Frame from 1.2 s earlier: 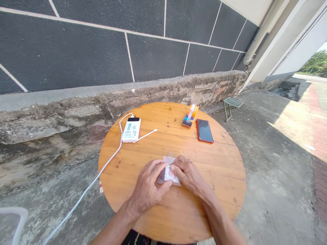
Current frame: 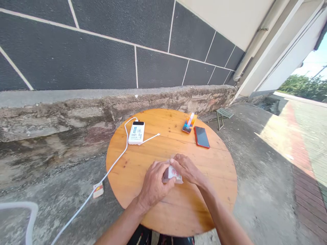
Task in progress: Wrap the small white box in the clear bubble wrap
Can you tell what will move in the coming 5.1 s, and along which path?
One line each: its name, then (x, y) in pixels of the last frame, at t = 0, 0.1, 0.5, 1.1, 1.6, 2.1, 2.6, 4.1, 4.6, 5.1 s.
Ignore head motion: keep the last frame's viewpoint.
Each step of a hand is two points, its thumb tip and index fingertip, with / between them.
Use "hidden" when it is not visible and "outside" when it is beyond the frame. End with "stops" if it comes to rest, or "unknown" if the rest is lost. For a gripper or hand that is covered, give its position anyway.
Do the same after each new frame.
left hand: (171, 177)/(173, 166) (171, 177)/(173, 167) (172, 178)/(172, 168) (171, 177)/(173, 168) (172, 177)/(173, 167) (173, 176)/(172, 168) (175, 180)/(176, 167) (174, 179)/(175, 165) (168, 182)/(170, 161) (170, 177)/(170, 159)
right hand: (171, 158)/(176, 171) (173, 157)/(175, 168) (176, 156)/(173, 155) (176, 154)/(172, 151) (179, 165)/(174, 162) (182, 187)/(171, 173) (188, 194)/(178, 177) (180, 183)/(181, 166) (179, 186)/(187, 163) (181, 185)/(186, 164)

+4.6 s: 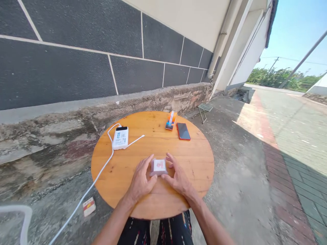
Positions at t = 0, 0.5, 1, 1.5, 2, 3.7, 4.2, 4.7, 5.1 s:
left hand: (152, 175)/(152, 156) (155, 171)/(152, 155) (154, 171)/(154, 155) (153, 171)/(155, 156) (153, 173)/(153, 155) (143, 173)/(149, 157) (143, 173)/(149, 158) (149, 173)/(152, 158) (156, 172)/(155, 157)

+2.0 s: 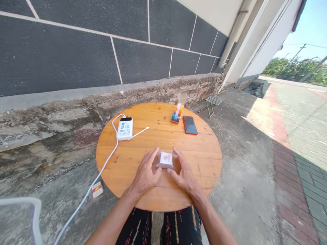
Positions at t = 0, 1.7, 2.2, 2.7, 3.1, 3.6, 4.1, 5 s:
left hand: (158, 167)/(159, 148) (149, 165)/(155, 150) (149, 165)/(155, 151) (154, 166)/(158, 152) (161, 166)/(161, 151) stops

